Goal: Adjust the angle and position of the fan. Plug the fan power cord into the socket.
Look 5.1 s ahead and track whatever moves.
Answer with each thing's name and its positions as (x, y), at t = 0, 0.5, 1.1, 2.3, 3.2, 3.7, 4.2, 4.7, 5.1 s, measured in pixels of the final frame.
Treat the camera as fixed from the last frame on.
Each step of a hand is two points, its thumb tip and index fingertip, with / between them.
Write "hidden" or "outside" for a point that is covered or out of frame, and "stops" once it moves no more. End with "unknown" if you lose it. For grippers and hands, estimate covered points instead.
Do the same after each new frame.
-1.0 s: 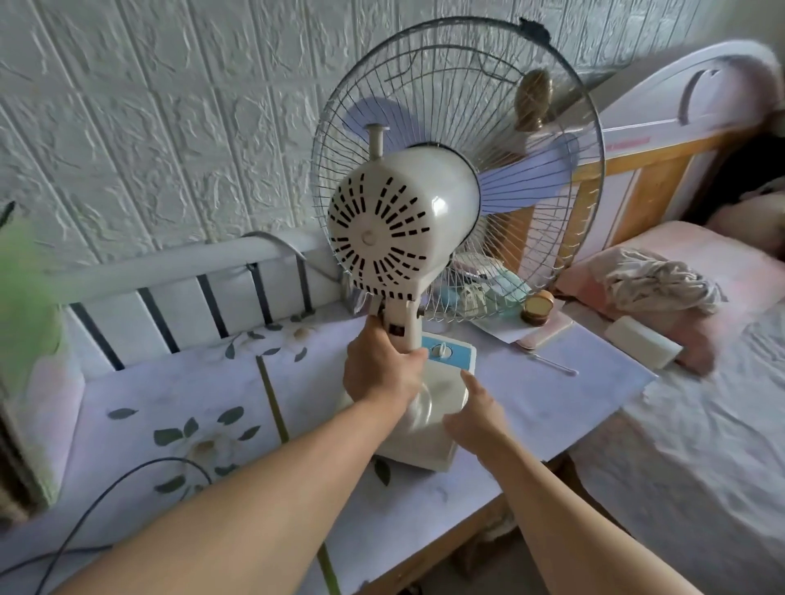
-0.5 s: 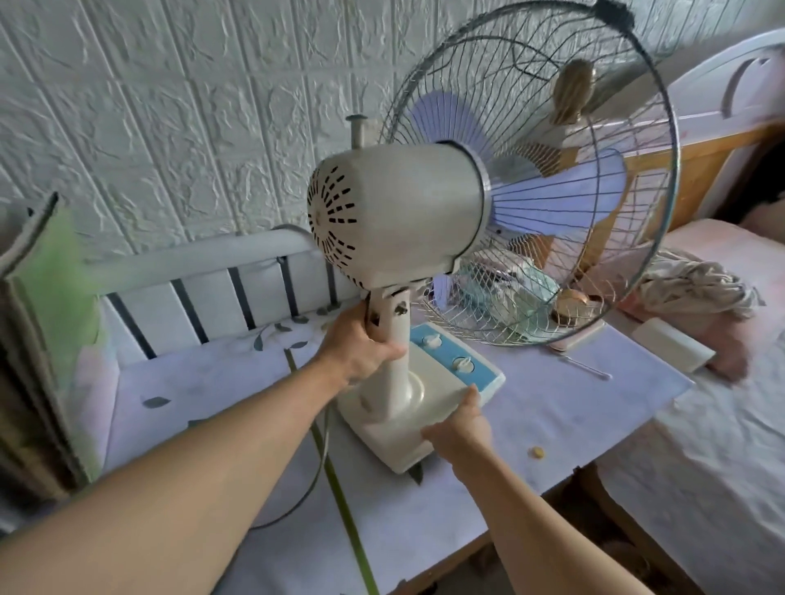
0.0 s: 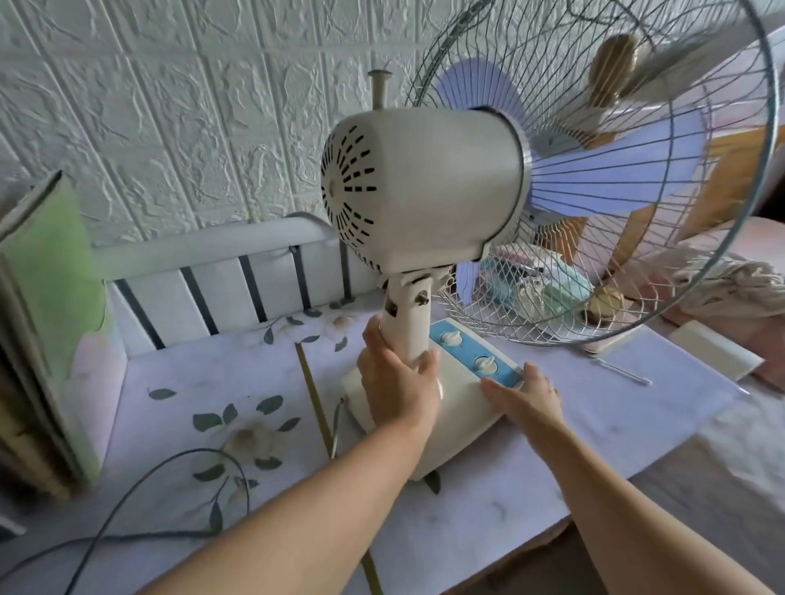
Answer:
white desk fan with blue blades: (485, 227) (484, 239) (472, 236) (434, 219) stops
grey fan power cord with plug: (172, 460) (172, 460) hidden (230, 516) (238, 490) (149, 505) outside hidden hidden
left hand: (429, 343)/(377, 313) (422, 339)/(388, 306) (420, 337)/(394, 303) (286, 413)/(277, 370) (255, 441)/(255, 418) (181, 473)/(182, 472) outside outside unknown
right hand: (485, 382)/(515, 373) (487, 406)/(528, 417) (473, 419)/(523, 446) (395, 450)/(447, 418) (325, 436)/(367, 412) (277, 437)/(289, 394) (221, 408)/(227, 400) (36, 228)/(35, 278) outside

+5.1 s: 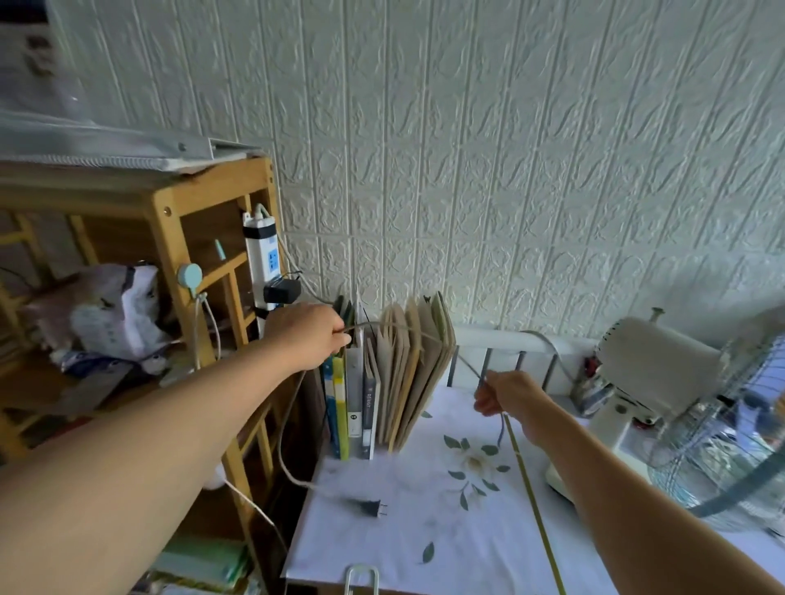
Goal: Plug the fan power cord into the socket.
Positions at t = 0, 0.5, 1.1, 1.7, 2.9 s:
grey fan power cord with plug: (356, 326) (347, 299) (377, 344) (350, 314) (354, 292)
left hand: (349, 327)/(330, 349) (311, 325)/(311, 329) (375, 312)/(364, 310) (319, 325)/(321, 312) (325, 320)/(329, 320)
right hand: (486, 374)/(476, 398) (488, 336)/(497, 357) (416, 337)/(402, 322) (450, 331)/(454, 353) (389, 291)/(376, 291)

